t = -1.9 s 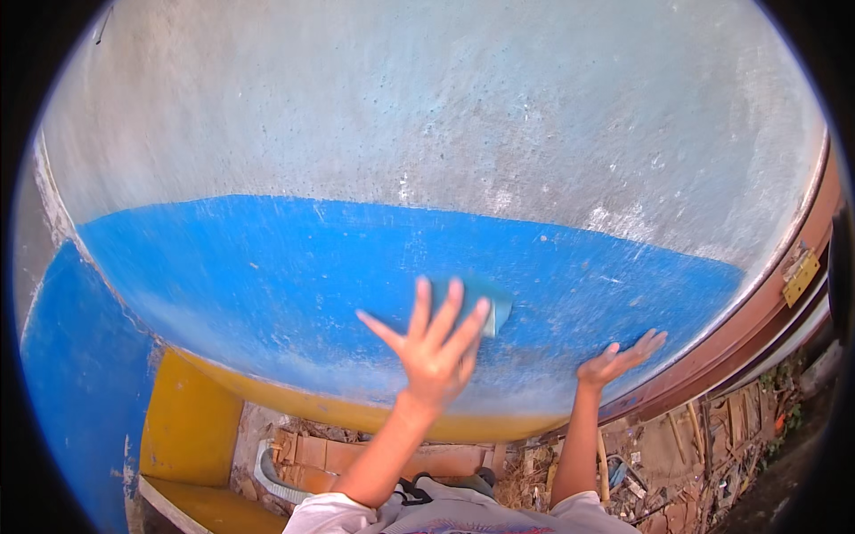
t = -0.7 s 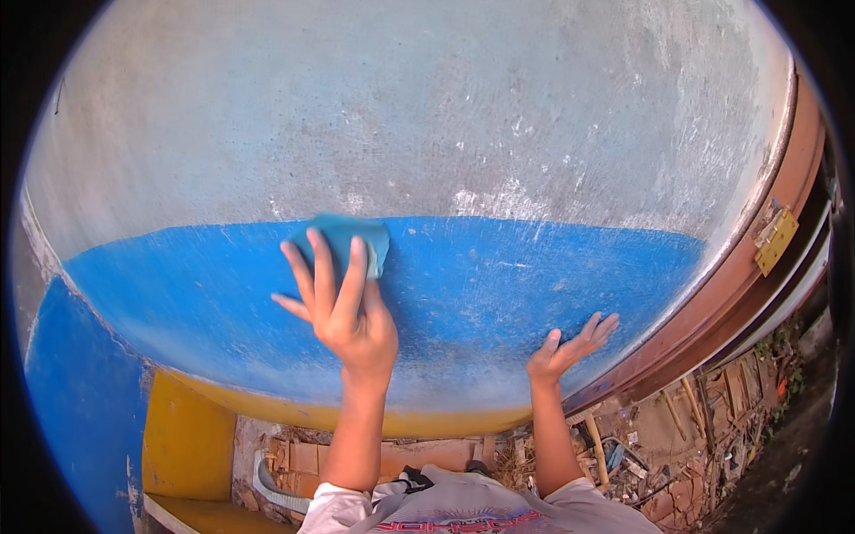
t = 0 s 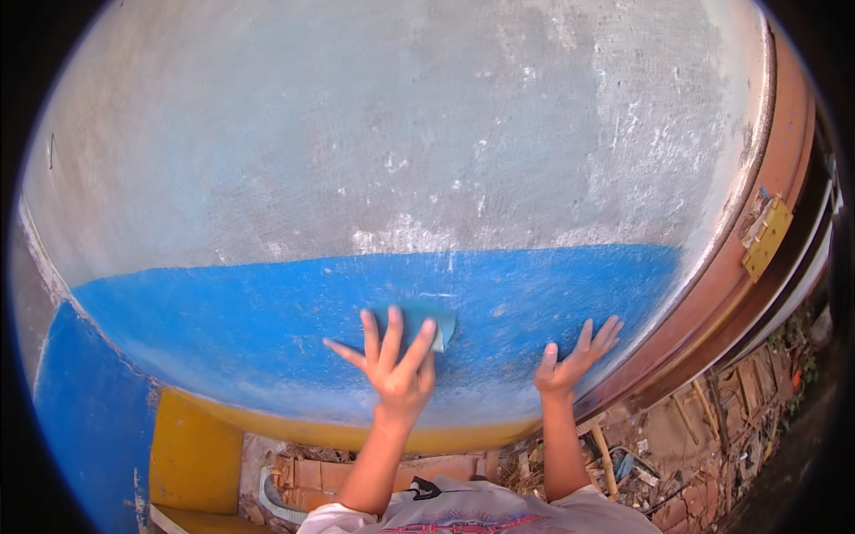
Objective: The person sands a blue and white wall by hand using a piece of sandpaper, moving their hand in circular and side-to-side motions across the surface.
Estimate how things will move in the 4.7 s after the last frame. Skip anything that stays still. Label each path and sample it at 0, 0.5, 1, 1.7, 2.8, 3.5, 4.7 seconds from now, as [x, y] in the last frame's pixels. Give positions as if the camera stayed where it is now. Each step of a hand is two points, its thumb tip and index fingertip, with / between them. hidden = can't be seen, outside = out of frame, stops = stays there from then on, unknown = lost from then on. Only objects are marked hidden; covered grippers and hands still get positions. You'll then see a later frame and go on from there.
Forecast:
teal piece of sandpaper: [417, 327] [425, 339] [439, 331] [525, 248] [612, 346] [373, 313] [514, 363]
left hand: [412, 344]/[429, 320] [440, 350]/[453, 325] [457, 335]/[470, 314] [529, 286]/[551, 256] [600, 357]/[617, 341] [399, 328]/[405, 301] [501, 373]/[527, 358]
right hand: [552, 344]/[590, 317] [545, 353]/[578, 325] [538, 356]/[569, 327] [534, 357]/[562, 328] [521, 387]/[552, 350] [522, 385]/[542, 363] [522, 387]/[532, 370]

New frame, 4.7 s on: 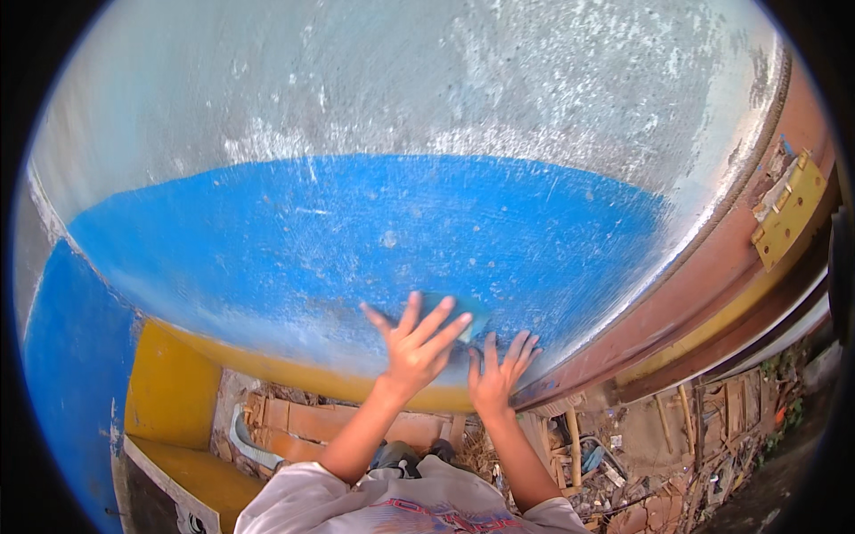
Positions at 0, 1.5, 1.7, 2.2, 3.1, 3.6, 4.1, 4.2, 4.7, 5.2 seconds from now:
teal piece of sandpaper: [450, 318] [297, 291] [300, 287] [321, 296] [231, 266] [268, 301] [264, 315] [247, 321] [213, 309] [178, 283]
left hand: [436, 328]/[464, 315] [316, 304]/[302, 281] [324, 304]/[313, 280] [315, 312]/[308, 288] [240, 283]/[227, 260] [271, 311]/[258, 290] [266, 324]/[257, 304] [256, 326]/[246, 309] [227, 306]/[217, 294] [189, 285]/[181, 273]
right hand: [474, 351]/[487, 335] [473, 356]/[500, 334] [466, 352]/[498, 332] [458, 338]/[497, 320] [362, 295]/[385, 264] unknown

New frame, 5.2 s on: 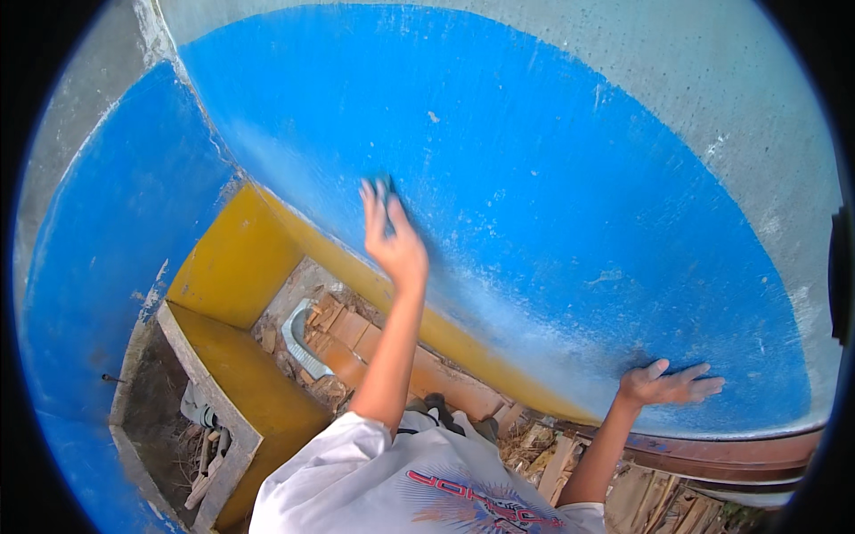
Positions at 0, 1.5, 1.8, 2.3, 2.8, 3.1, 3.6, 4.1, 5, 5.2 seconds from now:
teal piece of sandpaper: [381, 191] [306, 60] [353, 154] [350, 120] [470, 118] [555, 248] [532, 229] [536, 308] [585, 288] [577, 287]
left hand: [403, 203]/[391, 179] [335, 88]/[322, 68] [370, 157]/[362, 132] [381, 133]/[364, 108] [500, 154]/[501, 109] [547, 256]/[562, 223] [541, 248]/[556, 217] [524, 310]/[552, 296] [571, 298]/[600, 285] [562, 298]/[595, 281]

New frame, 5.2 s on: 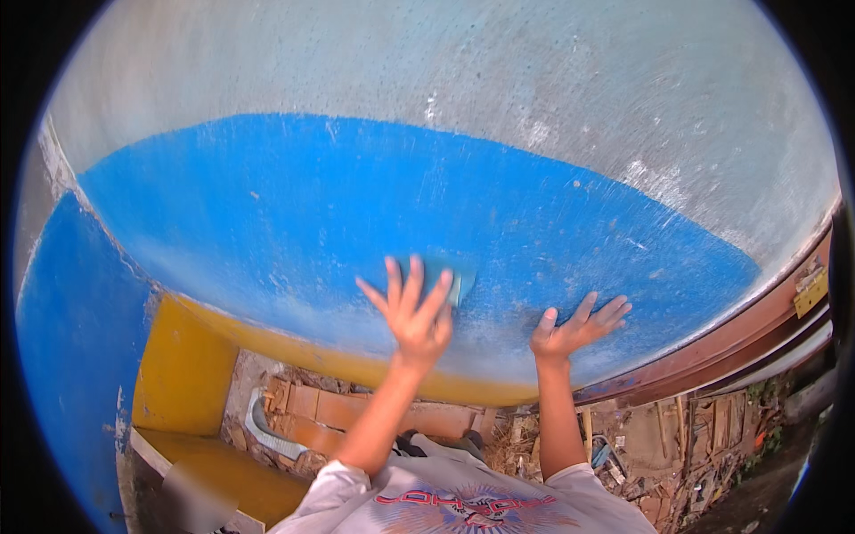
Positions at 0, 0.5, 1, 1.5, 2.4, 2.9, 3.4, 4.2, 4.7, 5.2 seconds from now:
teal piece of sandpaper: [441, 280] [459, 278] [496, 273] [520, 254] [538, 293] [562, 304] [597, 297] [635, 325] [638, 330] [651, 325]
left hand: [434, 295]/[452, 269] [461, 289]/[476, 264] [495, 287]/[511, 258] [511, 274]/[537, 237] [535, 304]/[561, 280] [551, 319]/[581, 297] [590, 308]/[614, 290] [625, 331]/[646, 318] [631, 338]/[651, 324] [645, 336]/[663, 320]

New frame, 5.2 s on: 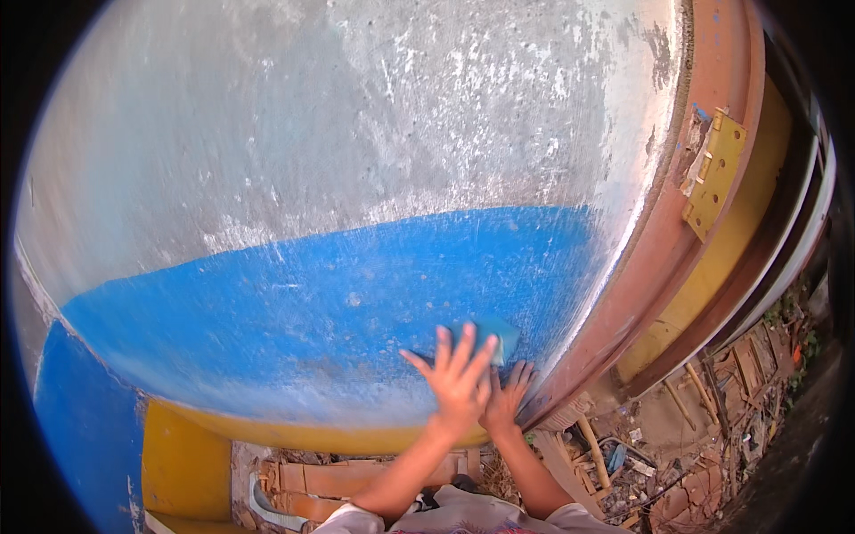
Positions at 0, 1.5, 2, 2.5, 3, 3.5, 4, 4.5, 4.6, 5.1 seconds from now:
teal piece of sandpaper: [484, 342] [306, 337] [326, 309] [288, 297] [293, 294] [368, 262] [381, 261] [421, 318] [425, 319] [488, 272]
left hand: [485, 355]/[497, 331] [331, 342]/[320, 319] [354, 324]/[344, 298] [332, 313]/[317, 287] [355, 320]/[310, 287] [426, 315]/[363, 272] [422, 308]/[373, 265] [430, 349]/[420, 317] [426, 355]/[410, 328] [361, 345]/[321, 319]
right hand: [481, 383]/[492, 365] [476, 386]/[492, 366] [479, 386]/[496, 365] [489, 366]/[509, 339] [496, 335]/[520, 301] [491, 336]/[516, 301] [492, 335]/[517, 301] [445, 342]/[429, 326] [442, 341]/[431, 325] [459, 300]/[477, 305]

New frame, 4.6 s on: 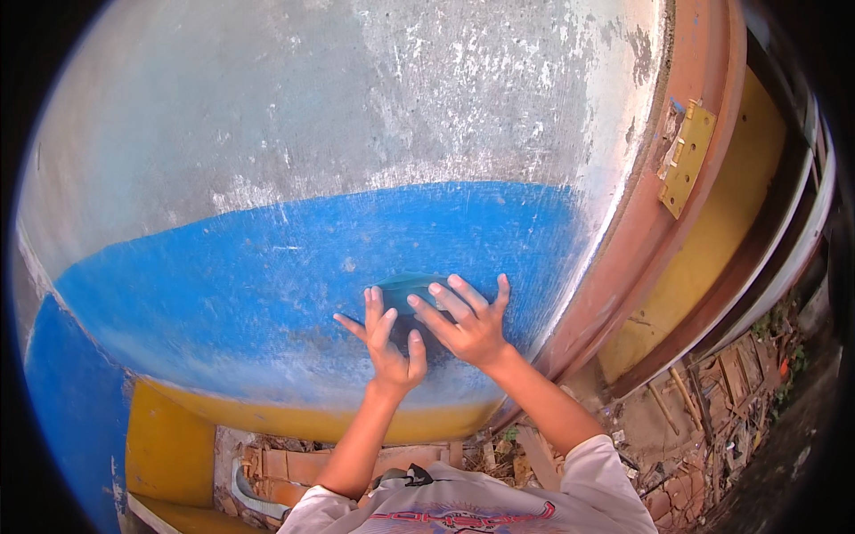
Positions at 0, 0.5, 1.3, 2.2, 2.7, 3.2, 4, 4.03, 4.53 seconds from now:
teal piece of sandpaper: [412, 294] [474, 249] [500, 243] [508, 280] [529, 277] hidden hidden hidden hidden
left hand: [411, 330]/[397, 301] [349, 318]/[311, 290] [209, 322]/[185, 305] [220, 321]/[189, 302] [223, 322]/[193, 303] [222, 326]/[192, 305] [202, 326]/[177, 307] stops
right hand: [427, 317]/[418, 300] [446, 275]/[463, 279] [473, 258]/[486, 275] [479, 280]/[531, 261] [474, 262]/[555, 265] [480, 241]/[562, 247] [465, 304]/[522, 310] [469, 290]/[529, 296] [450, 278]/[518, 283]

